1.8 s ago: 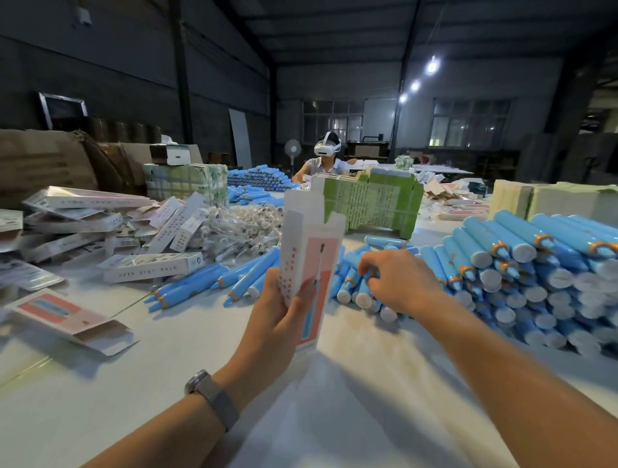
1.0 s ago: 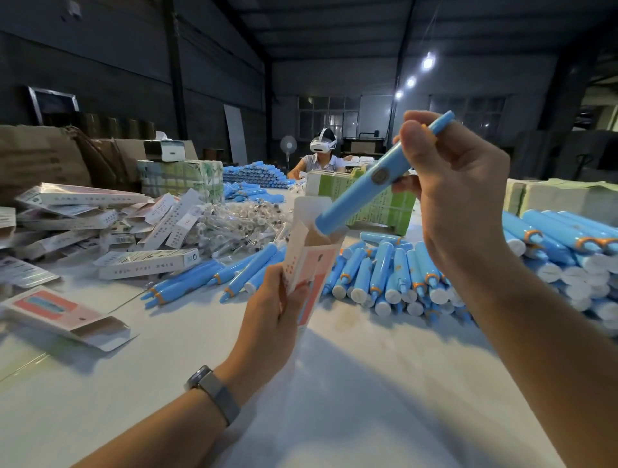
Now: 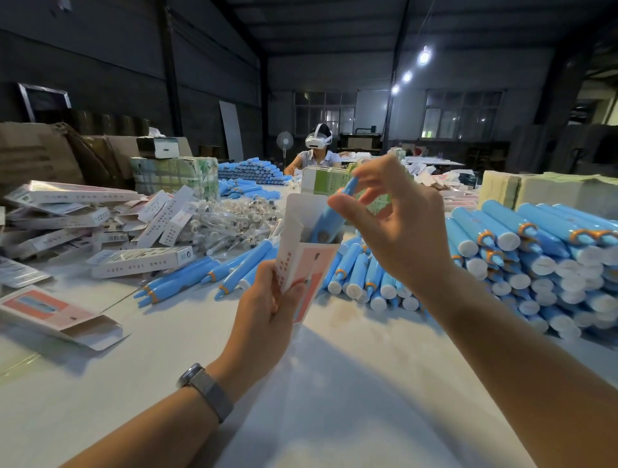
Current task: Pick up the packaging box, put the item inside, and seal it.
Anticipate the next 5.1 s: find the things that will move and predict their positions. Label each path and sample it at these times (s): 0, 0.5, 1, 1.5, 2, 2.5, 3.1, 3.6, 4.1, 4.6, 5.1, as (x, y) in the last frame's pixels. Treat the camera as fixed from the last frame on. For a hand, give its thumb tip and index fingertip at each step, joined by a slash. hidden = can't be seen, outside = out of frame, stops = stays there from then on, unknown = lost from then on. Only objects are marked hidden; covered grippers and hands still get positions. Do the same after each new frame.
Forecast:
pink and white toothbrush box: (303, 268) (285, 264) (170, 239) (170, 244) (190, 236) (299, 260) (296, 270) (303, 285) (300, 296) (304, 306) (307, 309)
brush head in clear wrapper: hidden hidden hidden hidden (248, 181) (330, 201) hidden hidden hidden hidden hidden
left hand: (300, 283)/(292, 280) (284, 278)/(277, 276) (179, 243)/(163, 249) (177, 251)/(163, 252) (198, 247)/(185, 249) (298, 282)/(293, 274) (302, 291)/(293, 285) (302, 282)/(314, 268) (289, 267)/(274, 218) (284, 266)/(288, 228) (288, 270)/(294, 236)
right hand: (331, 191)/(354, 180) (300, 241)/(301, 235) (233, 232)/(229, 222) (226, 224)/(223, 220) (244, 185)/(241, 170) (342, 176)/(352, 146) (302, 250)/(291, 230) (309, 244)/(324, 204) (304, 255)/(324, 213) (306, 257)/(323, 215) (315, 264)/(315, 238)

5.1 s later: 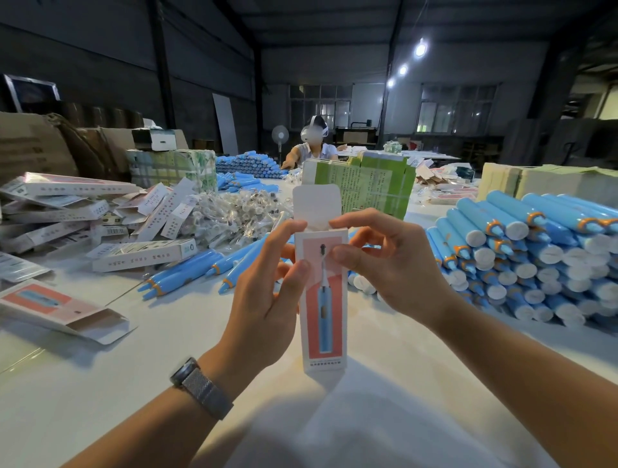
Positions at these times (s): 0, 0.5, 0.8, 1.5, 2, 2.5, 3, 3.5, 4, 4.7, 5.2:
pink and white toothbrush box: (323, 297) (324, 296) (326, 299) (324, 302) (324, 303) (328, 303) (329, 304) (324, 304) (320, 303) (321, 300) (307, 290)
left hand: (303, 258)/(310, 224) (306, 258)/(306, 221) (308, 255)/(320, 222) (300, 240)/(304, 240) (306, 229)/(320, 231) (316, 240)/(306, 232) (312, 240)/(315, 228) (301, 235)/(307, 232) (293, 236)/(305, 229) (310, 244)/(301, 224) (300, 235)/(272, 223)
right hand: (329, 252)/(331, 226) (332, 248)/(346, 205) (333, 246)/(338, 229) (325, 240)/(320, 237) (327, 229)/(317, 223) (334, 228)/(323, 227) (336, 227)/(326, 228) (330, 245)/(326, 227) (323, 245)/(325, 227) (328, 235)/(326, 221) (295, 296)/(313, 197)

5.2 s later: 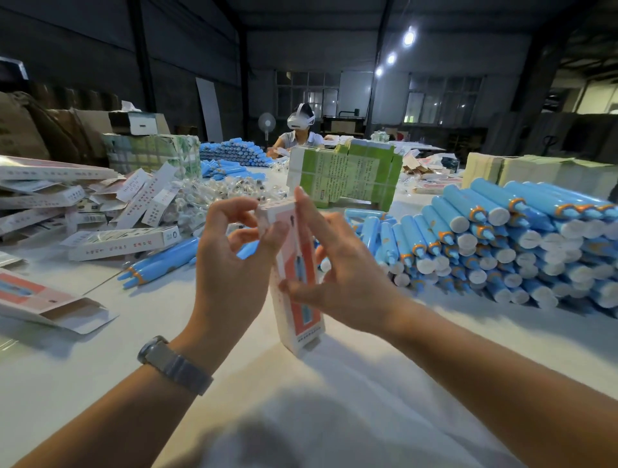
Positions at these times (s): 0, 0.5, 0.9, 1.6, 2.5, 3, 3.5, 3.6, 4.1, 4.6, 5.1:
pink and white toothbrush box: (124, 242) (124, 242) (124, 242) (124, 242) (148, 228) (209, 200) (337, 235) (344, 250) (295, 223) (267, 243) (253, 249)

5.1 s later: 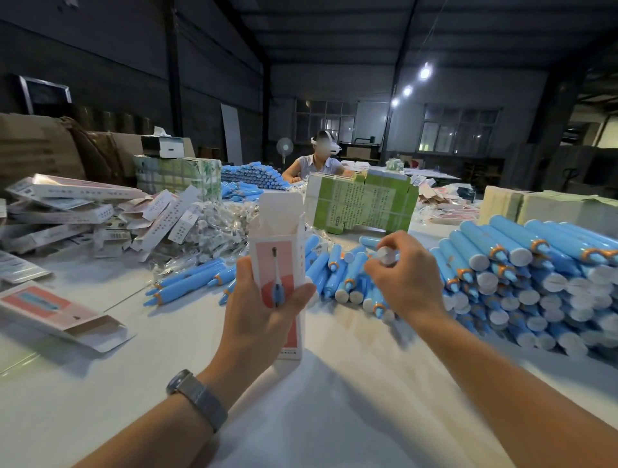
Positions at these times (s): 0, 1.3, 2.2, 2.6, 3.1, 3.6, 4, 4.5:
pink and white toothbrush box: (278, 288) (300, 277) (249, 254) (166, 244) (167, 240) (236, 243) (262, 259) (285, 262)
blue electric toothbrush handle: (386, 256) (363, 202) hidden hidden hidden hidden hidden hidden
brush head in clear wrapper: hidden hidden hidden hidden hidden (291, 198) (310, 212) hidden
left hand: (310, 289)/(277, 268) (323, 299)/(282, 266) (267, 264)/(229, 251) (180, 256)/(149, 248) (178, 253)/(145, 243) (245, 259)/(212, 250) (274, 273)/(245, 260) (300, 285)/(270, 268)
right hand: (371, 261)/(377, 252) (324, 232)/(333, 226) (285, 215)/(280, 205) (214, 257)/(214, 256) (211, 238)/(214, 247) (322, 188)/(314, 180) (334, 200)/(343, 195) (298, 251)/(300, 252)

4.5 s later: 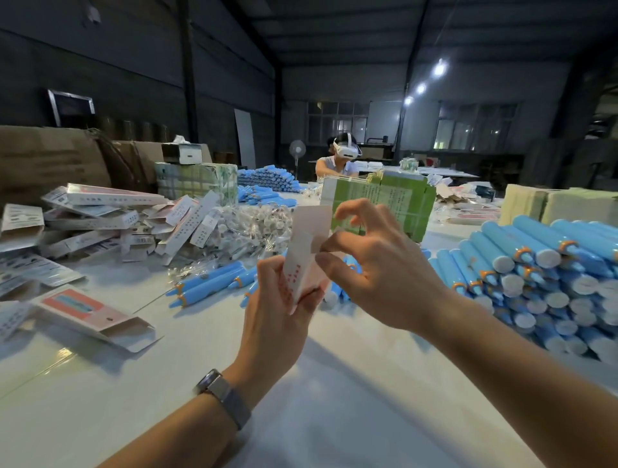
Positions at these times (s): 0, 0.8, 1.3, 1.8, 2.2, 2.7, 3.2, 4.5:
pink and white toothbrush box: (305, 265) (329, 302) (325, 306) (328, 308) (328, 308) (328, 307) (329, 307) (328, 312)
left hand: (320, 288)/(292, 272) (312, 277)/(312, 232) (309, 275)/(318, 245) (315, 274)/(323, 244) (314, 275)/(322, 245) (314, 275)/(323, 246) (319, 277)/(321, 251) (319, 266)/(329, 257)
right hand: (320, 255)/(321, 256) (326, 265)/(354, 231) (335, 261)/(349, 229) (337, 263)/(341, 248) (337, 265)/(343, 247) (336, 271)/(343, 249) (337, 267)/(358, 208) (335, 263)/(334, 261)

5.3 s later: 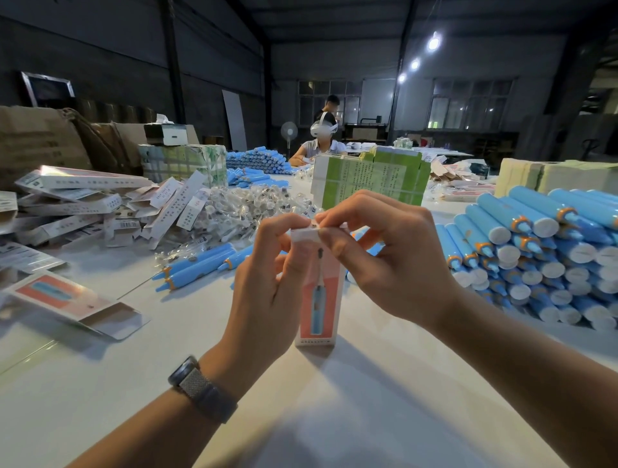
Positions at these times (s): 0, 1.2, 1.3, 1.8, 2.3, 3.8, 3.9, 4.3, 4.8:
pink and white toothbrush box: (320, 288) (318, 293) (317, 291) (322, 274) hidden hidden hidden hidden hidden
left hand: (306, 237)/(311, 229) (304, 242)/(307, 232) (304, 241)/(308, 231) (293, 250)/(310, 209) unknown
right hand: (327, 228)/(325, 230) (324, 242)/(326, 235) (325, 237)/(326, 236) (303, 275)/(331, 188) unknown

